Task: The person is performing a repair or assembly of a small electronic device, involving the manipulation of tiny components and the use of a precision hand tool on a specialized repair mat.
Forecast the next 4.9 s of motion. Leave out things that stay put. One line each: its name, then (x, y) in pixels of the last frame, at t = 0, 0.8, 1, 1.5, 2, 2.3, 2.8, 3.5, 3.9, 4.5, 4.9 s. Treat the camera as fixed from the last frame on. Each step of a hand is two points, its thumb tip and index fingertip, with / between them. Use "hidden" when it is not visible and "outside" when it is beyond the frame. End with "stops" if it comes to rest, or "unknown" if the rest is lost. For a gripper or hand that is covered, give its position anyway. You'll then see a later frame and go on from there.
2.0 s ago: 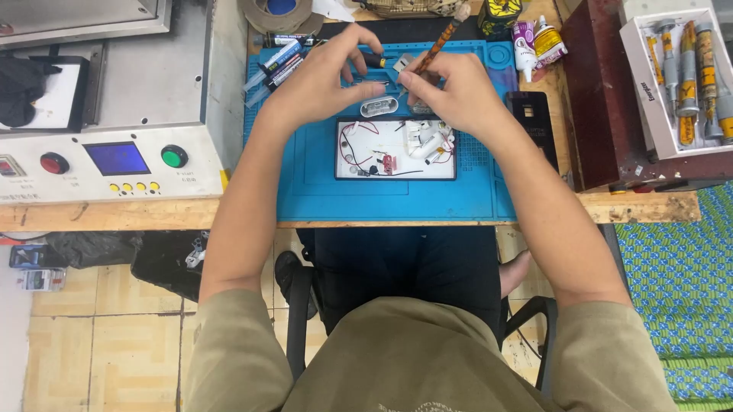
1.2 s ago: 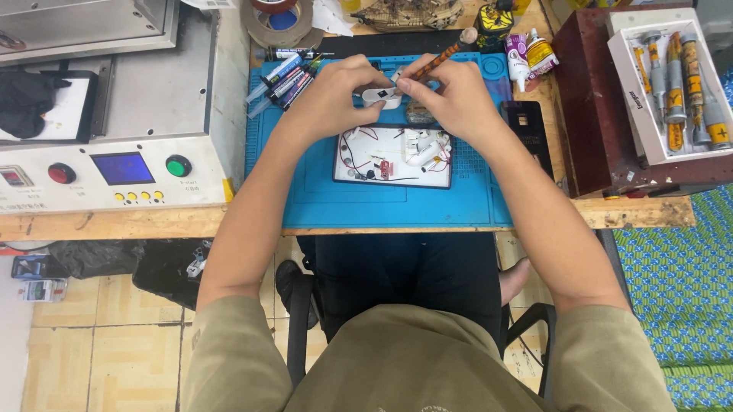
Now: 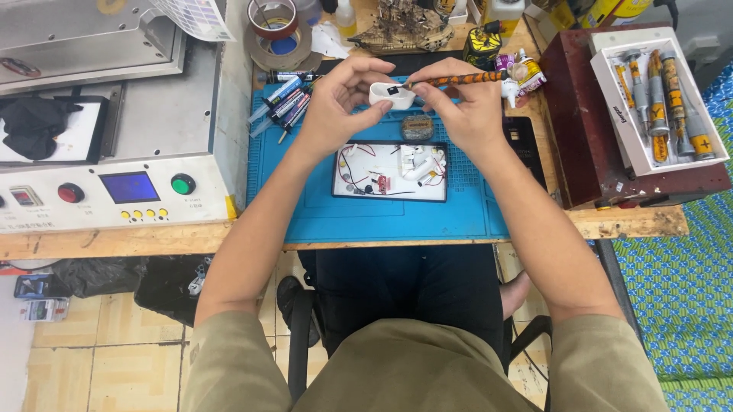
orange patterned precision screwdriver: (458, 79) (469, 69) (461, 60) (427, 81) (422, 87) (420, 93) (455, 71) (452, 76) (451, 71) (454, 69) (457, 73)
white earbud case outer shell: (392, 96) (376, 117) (376, 121) (375, 122) (379, 126) stops
left hand: (392, 102)/(391, 69) (375, 125)/(393, 98) (371, 130)/(389, 111) (383, 131)/(394, 105) (389, 133)/(397, 107) (388, 131)/(397, 109) (388, 94)/(389, 90) (392, 101)/(370, 85) (388, 100)/(364, 78) (382, 91)/(388, 75) (387, 97)/(394, 90)
right hand: (416, 83)/(410, 81) (427, 69)/(416, 75) (421, 70)/(416, 83) (404, 102)/(399, 108) (401, 110)/(400, 113) (399, 114)/(395, 118) (413, 77)/(402, 82) (408, 79)/(399, 90) (416, 69)/(402, 85) (418, 66)/(408, 82) (413, 73)/(404, 85)

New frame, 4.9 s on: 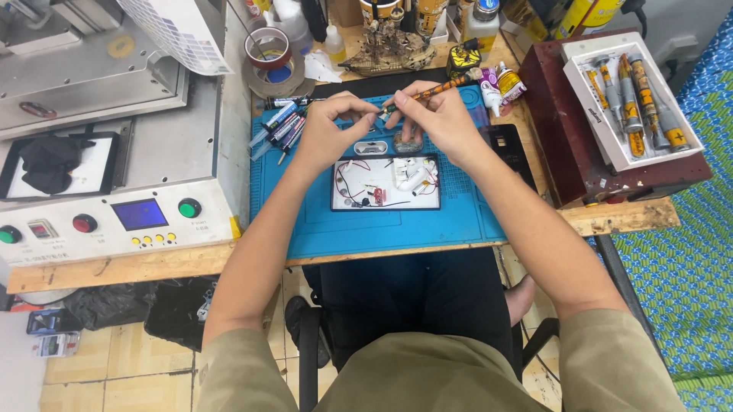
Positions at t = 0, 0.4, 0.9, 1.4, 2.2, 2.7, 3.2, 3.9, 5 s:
left hand: (374, 117)/(380, 110) (367, 111)/(373, 105) (376, 116)/(380, 111) (374, 104)/(373, 104) (365, 104)/(368, 104) (373, 114)/(377, 110) (358, 106)/(364, 108) (373, 113)/(373, 113) (376, 115)/(374, 118)
right hand: (395, 93)/(388, 104) (412, 77)/(400, 93) (390, 100)/(383, 106) (403, 88)/(397, 100) (396, 96)/(390, 98) (390, 107)/(384, 107) (398, 96)/(391, 101) (386, 112)/(380, 110) (397, 93)/(398, 112)

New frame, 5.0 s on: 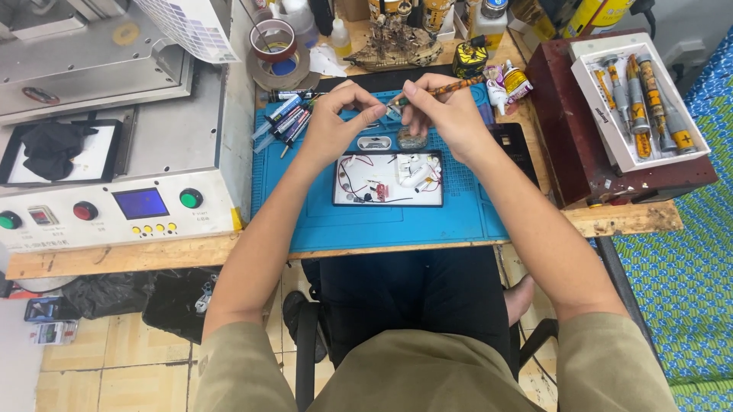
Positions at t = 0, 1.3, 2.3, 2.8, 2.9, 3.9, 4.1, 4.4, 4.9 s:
orange patterned precision screwdriver: (442, 90) (453, 91) (435, 113) (431, 105) (435, 102) (432, 105) (432, 105) (434, 116) (427, 145)
white plastic inner frame: (408, 167) (408, 167) (384, 135) (368, 105) (365, 106) (386, 113) (381, 115) (372, 111) (369, 111)
white oval earbud case top: (419, 175) (419, 175) (395, 137) (403, 95) (406, 87) (401, 94) (401, 103) (411, 131) (408, 168)
left hand: (383, 108)/(381, 111) (389, 167)/(406, 161) (386, 129)/(382, 134) (366, 95)/(374, 87) (363, 93)/(378, 91) (379, 104)/(391, 100) (373, 99)/(386, 96) (363, 93)/(378, 95) (358, 97)/(368, 79)
right hand: (405, 86)/(406, 105) (413, 85)/(408, 81) (397, 102)/(384, 113) (399, 105)/(392, 89) (400, 97)/(395, 80) (398, 98)/(391, 86) (398, 101)/(393, 96) (405, 122)/(404, 126) (406, 159)/(402, 148)

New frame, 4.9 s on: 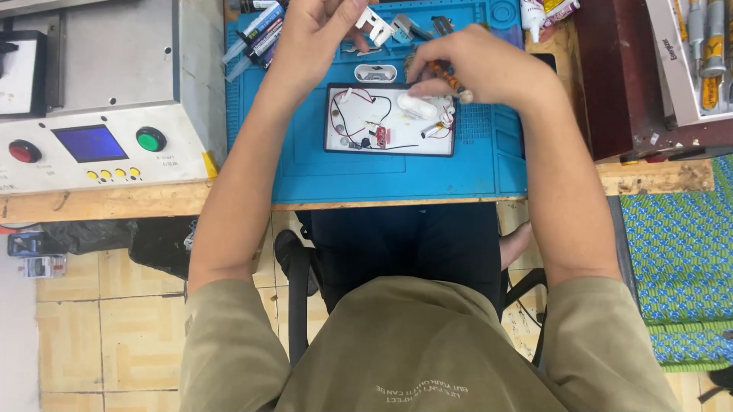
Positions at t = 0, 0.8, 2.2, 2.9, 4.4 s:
orange patterned precision screwdriver: (444, 78) (466, 95) stops
white plastic inner frame: (373, 26) (393, 70) (404, 107) stops
left hand: (360, 5)/outside (400, 47)/(399, 54) (400, 77)/(420, 19) (344, 120)/(341, 97) (386, 16)/(401, 10)
right hand: (415, 95)/(410, 80) (453, 41)/(437, 34) (407, 70)/(399, 60) (414, 60)/(409, 51) (419, 32)/(408, 23)

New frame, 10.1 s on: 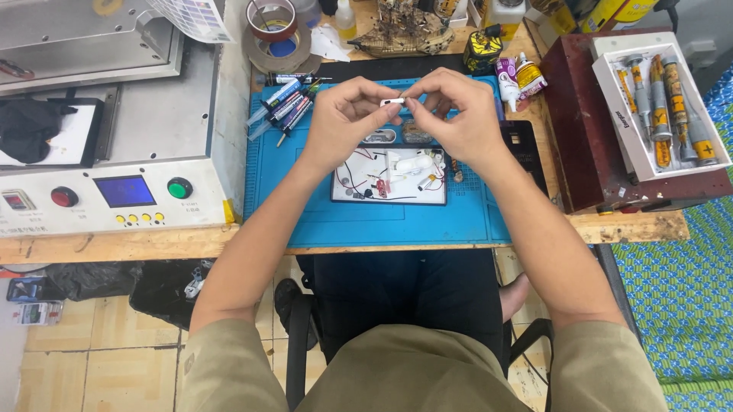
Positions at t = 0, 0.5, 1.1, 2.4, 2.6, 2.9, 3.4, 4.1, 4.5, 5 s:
tiny circuit board: hidden hidden hidden (412, 92) (413, 93) (410, 97) (411, 97) (407, 100) (395, 90) (396, 90)
left hand: (396, 111)/(397, 98) (397, 114)/(398, 97) (399, 111)/(401, 95) (392, 102)/(395, 89) (390, 102)/(391, 76) (382, 96)/(387, 88) (390, 103)/(393, 96) (388, 107)/(392, 106) (385, 94)/(387, 101) (388, 97)/(388, 103)
right hand: (407, 100)/(405, 98) (409, 101)/(408, 96) (411, 102)/(412, 94) (423, 91)/(424, 84) (421, 92)/(423, 85) (419, 96)/(422, 87) (419, 95)/(420, 87) (416, 105)/(412, 99) (415, 107)/(404, 93) (418, 105)/(405, 91)

